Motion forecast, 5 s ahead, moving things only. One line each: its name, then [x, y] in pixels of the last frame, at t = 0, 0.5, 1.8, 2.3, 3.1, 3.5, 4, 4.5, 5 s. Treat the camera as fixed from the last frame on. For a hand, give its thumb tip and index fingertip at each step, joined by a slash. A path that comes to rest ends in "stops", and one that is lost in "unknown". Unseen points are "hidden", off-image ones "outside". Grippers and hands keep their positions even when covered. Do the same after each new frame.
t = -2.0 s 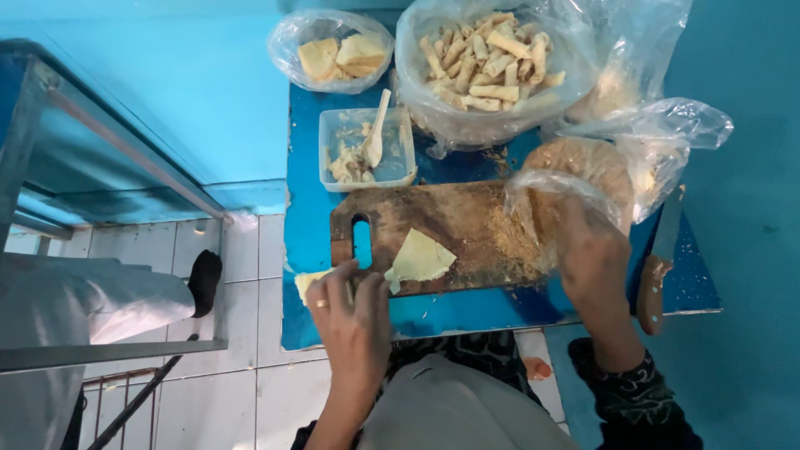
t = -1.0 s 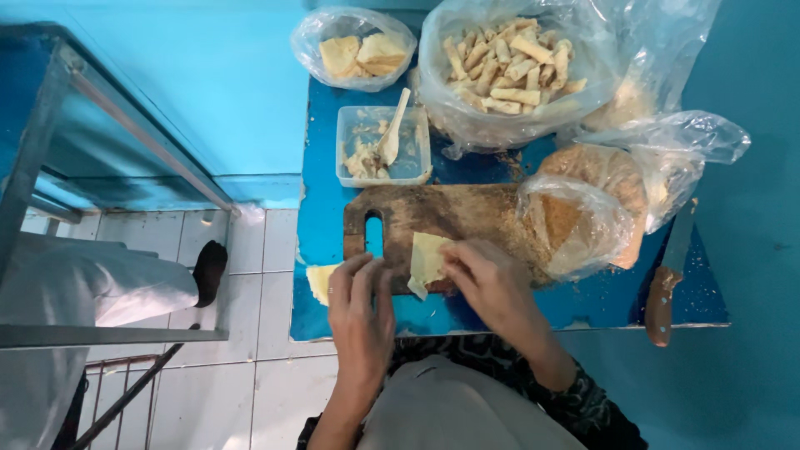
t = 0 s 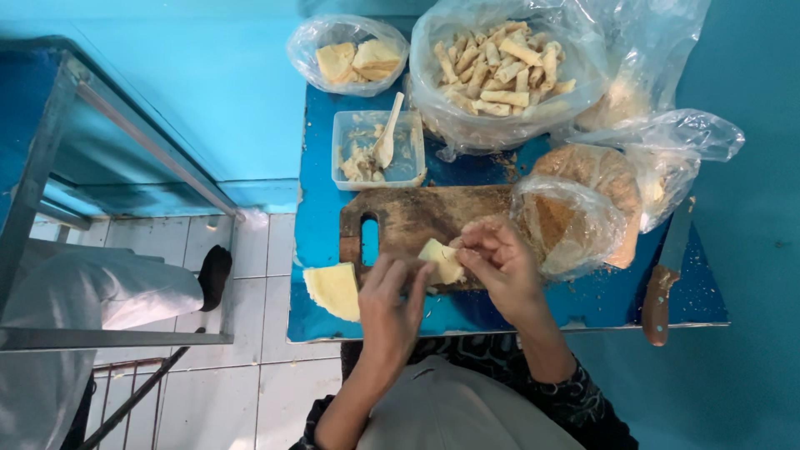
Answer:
pale yellow pastry wrapper (small spring roll): [441, 261] [446, 281] [427, 243] [423, 246] [420, 232] [425, 245] stops
left hand: [427, 268]/[421, 263] [440, 285]/[434, 246] [406, 243]/[392, 196] [390, 279]/[393, 266] [403, 250]/[399, 246] [404, 265]/[401, 247] [405, 268]/[404, 253] [406, 262]/[402, 248] [402, 260]/[395, 252]
right hand: [462, 254]/[468, 233] [475, 270]/[478, 248] [453, 252]/[461, 229] [558, 248]/[543, 226] [425, 261]/[422, 243] [438, 238]/[426, 221] [422, 182]/[422, 184] [457, 229]/[419, 217] [466, 237]/[460, 220]

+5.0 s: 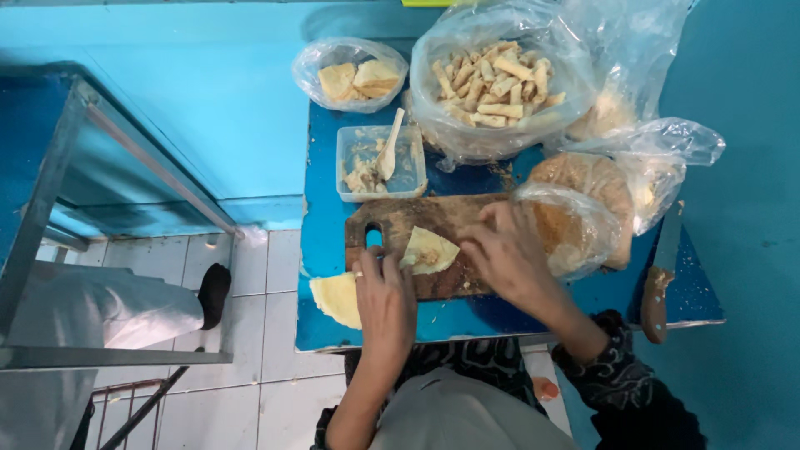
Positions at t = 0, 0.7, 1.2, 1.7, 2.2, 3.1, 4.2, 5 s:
pale yellow pastry wrapper (small spring roll): [429, 252] [430, 251] [422, 240] [422, 242] [420, 240] [422, 247] [418, 239] [409, 228]
left hand: [405, 270]/[398, 262] [411, 265]/[409, 257] [423, 264]/[424, 251] [417, 270]/[417, 264] [409, 257]/[408, 253] [411, 256]/[411, 250] [408, 242]/[403, 223] [360, 259]/[356, 231]
right hand: [466, 246]/[460, 229] [446, 251]/[448, 233] [442, 257]/[440, 235] [442, 268]/[432, 249] [434, 253]/[433, 240] [434, 251]/[438, 242] [426, 245]/[429, 236] [409, 210]/[418, 199]

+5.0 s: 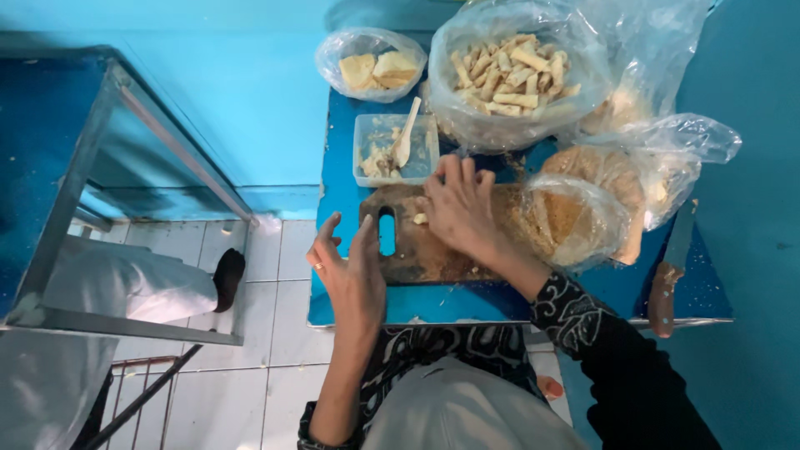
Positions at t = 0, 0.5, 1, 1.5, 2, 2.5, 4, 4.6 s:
pale yellow pastry wrapper (small spring roll): [421, 217] [423, 214] [431, 254] [418, 253] hidden hidden hidden hidden
yellow fan-shaped pastry wrappers: [348, 276] [348, 276] [348, 276] [348, 276] [348, 276] [365, 278] [469, 253] [422, 252]
left hand: [372, 245]/[369, 217] [379, 247]/[378, 222] [415, 259]/[413, 246] [405, 258]/[402, 249] [344, 281]/[319, 259] [349, 284]/[330, 252] [409, 285]/[402, 253] [392, 276]/[401, 270]
right hand: [422, 201]/[431, 190] [430, 220]/[435, 213] [439, 244]/[429, 253] [425, 261]/[420, 242] [456, 160]/[462, 121] [368, 276]/[361, 242] [470, 248]/[469, 224] [452, 256]/[451, 243]

